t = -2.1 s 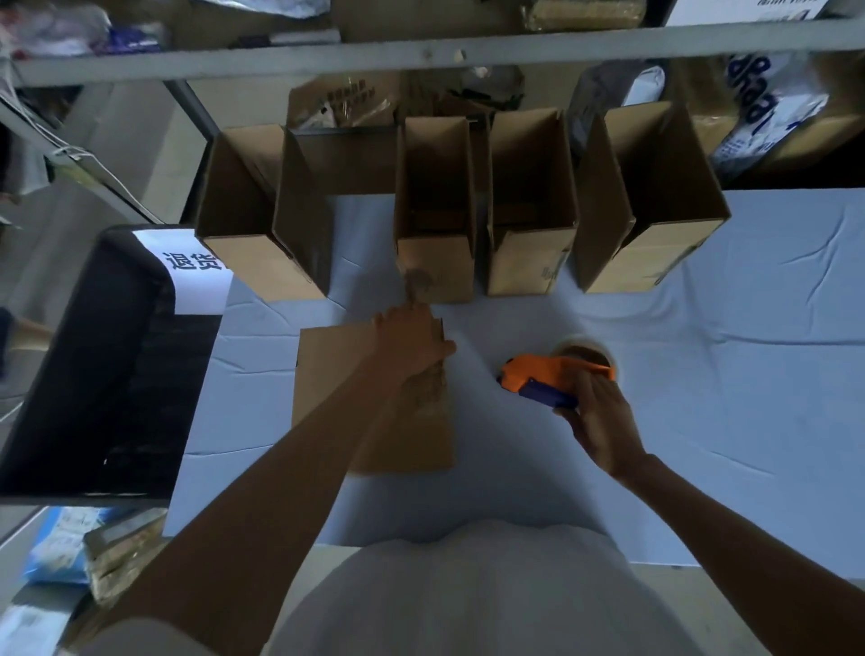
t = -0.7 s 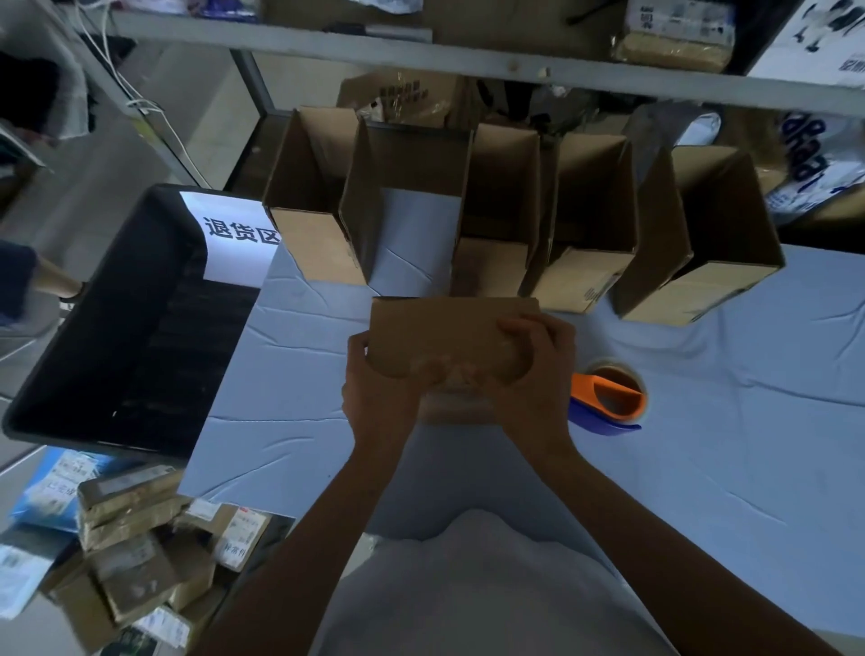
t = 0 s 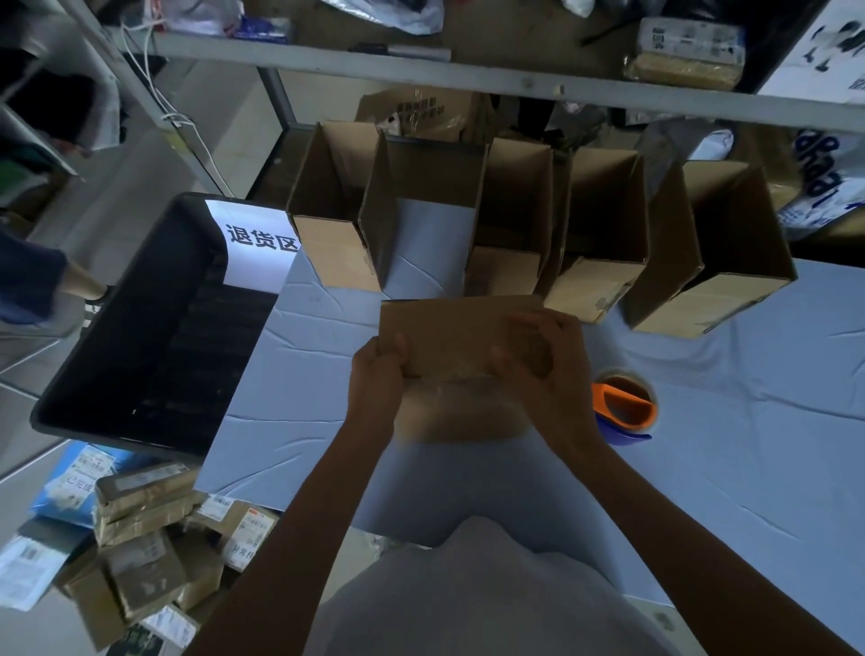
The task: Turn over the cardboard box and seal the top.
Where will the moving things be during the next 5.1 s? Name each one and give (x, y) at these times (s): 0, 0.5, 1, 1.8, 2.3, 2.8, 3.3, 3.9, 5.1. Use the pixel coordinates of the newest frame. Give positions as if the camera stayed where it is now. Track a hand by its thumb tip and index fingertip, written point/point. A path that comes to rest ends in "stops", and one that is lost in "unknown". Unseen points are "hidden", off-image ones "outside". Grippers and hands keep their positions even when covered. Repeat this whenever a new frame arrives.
brown cardboard box: (459, 365) (450, 362) (457, 391) (450, 392) (456, 395) (461, 398) (463, 401) (465, 396) (468, 415)
left hand: (400, 331)/(408, 331) (429, 346)/(439, 335) (445, 341)/(453, 336) (427, 371)/(419, 320) unknown
right hand: (501, 340)/(506, 319) (476, 341)/(476, 324) (483, 348)/(478, 330) (456, 376)/(465, 325) unknown

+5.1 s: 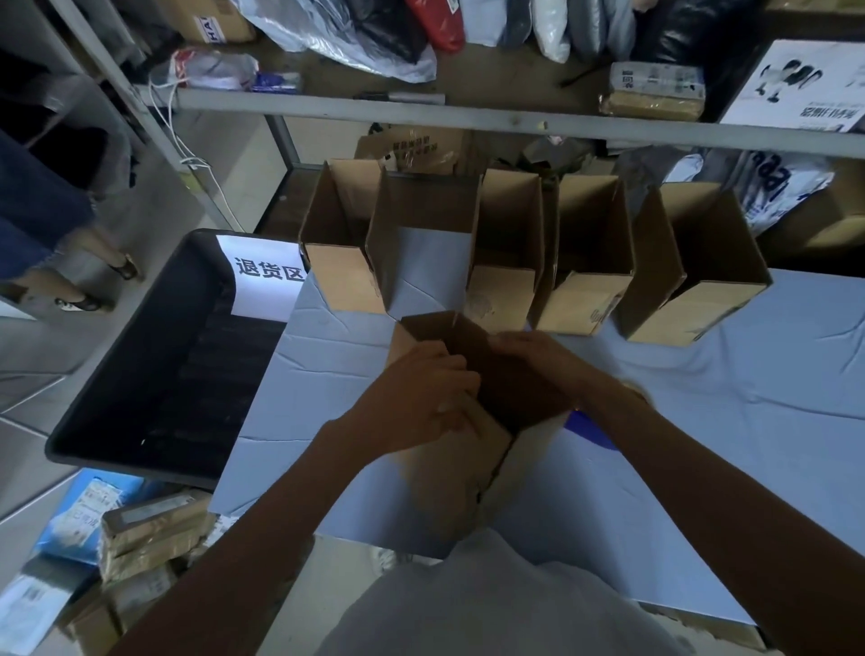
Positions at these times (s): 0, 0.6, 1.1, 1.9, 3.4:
brown cardboard box: (476, 419) (440, 423) (449, 437) (442, 430) (452, 426)
left hand: (475, 425)/(462, 410) (467, 345)/(443, 359) (488, 372)/(505, 346) (501, 383)/(501, 384) (520, 362)/(525, 355)
right hand: (494, 343)/(482, 345) (503, 361)/(503, 336) (514, 382)/(502, 377) (511, 410)/(502, 404) (589, 453)/(615, 411)

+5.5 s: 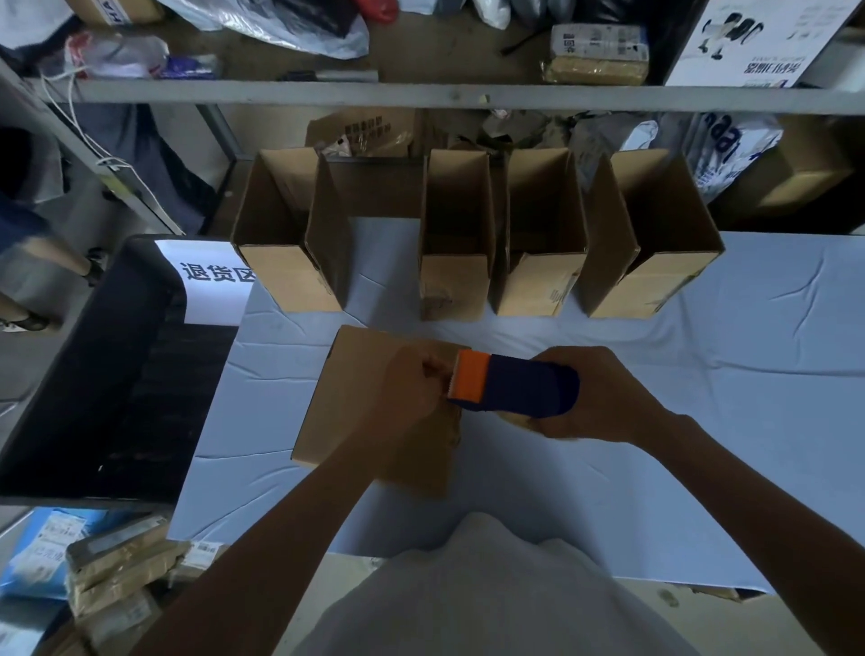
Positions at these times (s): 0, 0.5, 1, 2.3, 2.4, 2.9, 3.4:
brown cardboard box: hidden (384, 407) (385, 406) (384, 408) (384, 410) (383, 383) (382, 383)
orange and blue tape dispenser: (515, 385) (551, 414) (543, 438) (531, 437) (529, 434) (511, 400) (539, 399)
right hand: (527, 428)/(521, 373) (566, 456)/(557, 404) (561, 482)/(549, 430) (555, 474)/(540, 432) (555, 472)/(539, 431) (527, 432)/(521, 396) (552, 426)/(547, 390)

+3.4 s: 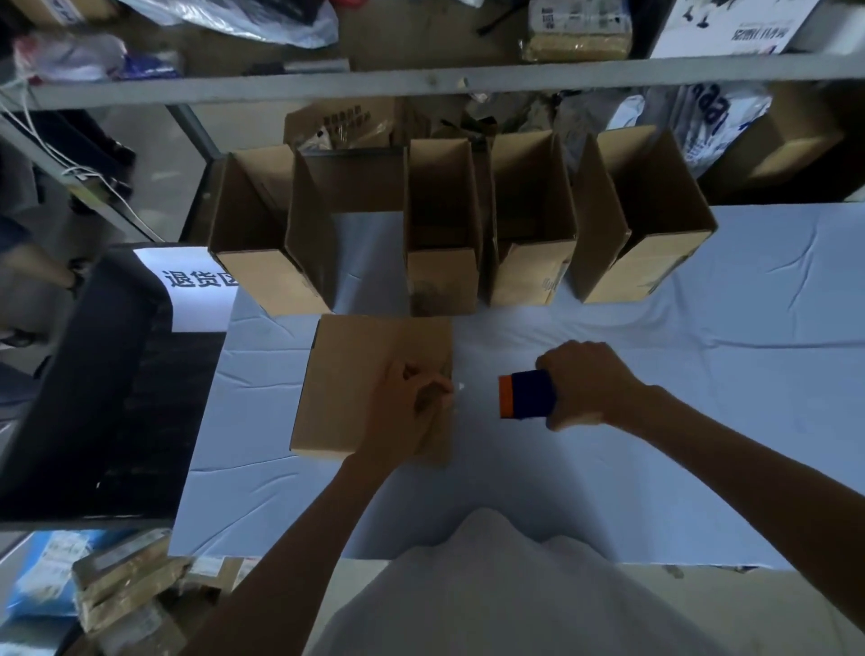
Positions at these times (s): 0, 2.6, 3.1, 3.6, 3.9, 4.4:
orange and blue tape dispenser: (535, 394) (544, 366) (534, 365) (530, 369) (528, 370) (534, 373)
left hand: (442, 388)/(446, 386) (411, 358)/(407, 367) (396, 353)/(394, 351) (441, 371)/(441, 359) (447, 376)/(450, 367) (446, 374)/(458, 368)
right hand: (550, 421)/(543, 384) (566, 406)/(545, 346) (556, 405)/(535, 350) (552, 403)/(531, 353) (550, 406)/(531, 361) (549, 399)/(542, 367)

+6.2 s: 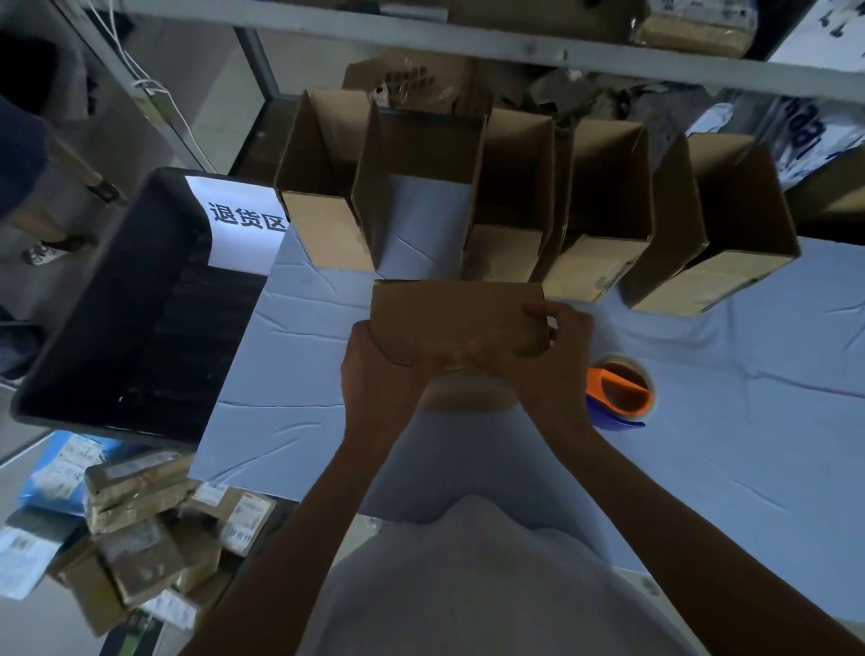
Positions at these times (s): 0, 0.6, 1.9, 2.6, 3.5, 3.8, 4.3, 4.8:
brown cardboard box: (457, 341) (448, 341) (445, 354) (441, 349) (417, 370) (444, 360) (427, 261) (432, 195)
left hand: (452, 345)/(387, 319) (441, 333)/(373, 312) (422, 329)/(441, 320) (430, 348)/(420, 301) (450, 296)/(426, 265) (410, 354)/(363, 312) (393, 267)/(364, 220) (381, 182)/(379, 142)
right hand: (480, 341)/(530, 301) (453, 341)/(500, 307) (465, 318)/(459, 314) (455, 338)/(469, 296) (391, 376)/(433, 300) (474, 338)/(475, 291) (449, 290)/(467, 219) (446, 197)/(451, 152)

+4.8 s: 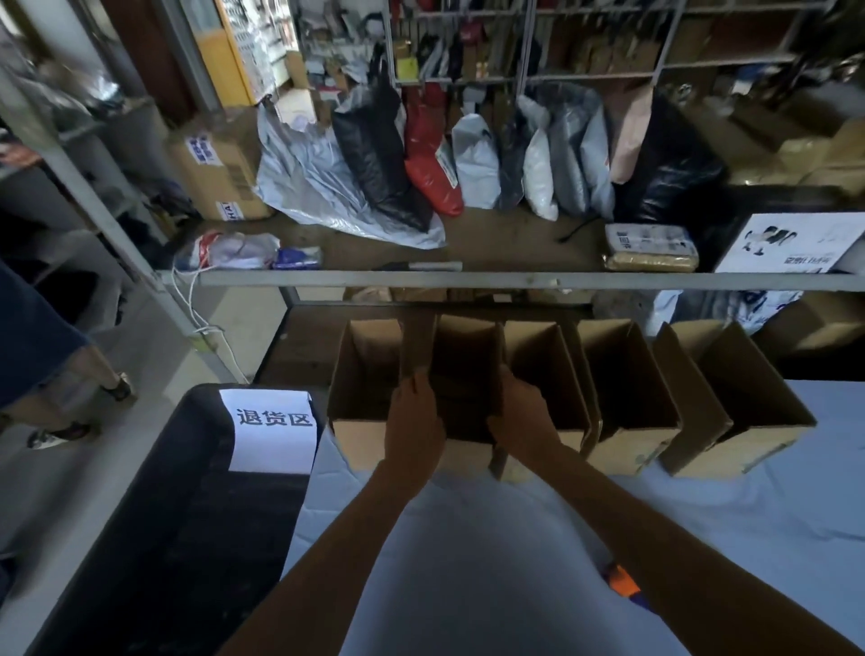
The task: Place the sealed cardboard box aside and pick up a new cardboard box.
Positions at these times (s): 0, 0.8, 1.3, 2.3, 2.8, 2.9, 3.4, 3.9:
brown cardboard box: (368, 392) (370, 411) (380, 575) (552, 638) (536, 568) (533, 564) (545, 607) (569, 594)
left hand: (432, 405)/(426, 372) (381, 478)/(372, 468) outside outside/(550, 653) (490, 615)/(503, 529) (494, 632)/(503, 539) outside (555, 572)/(540, 518)
right hand: (491, 411)/(488, 371) (437, 449)/(432, 431) outside/(451, 554) outside/(661, 605) (577, 620)/(614, 549) (581, 616)/(607, 543) (596, 613)/(605, 559) (636, 648)/(655, 557)

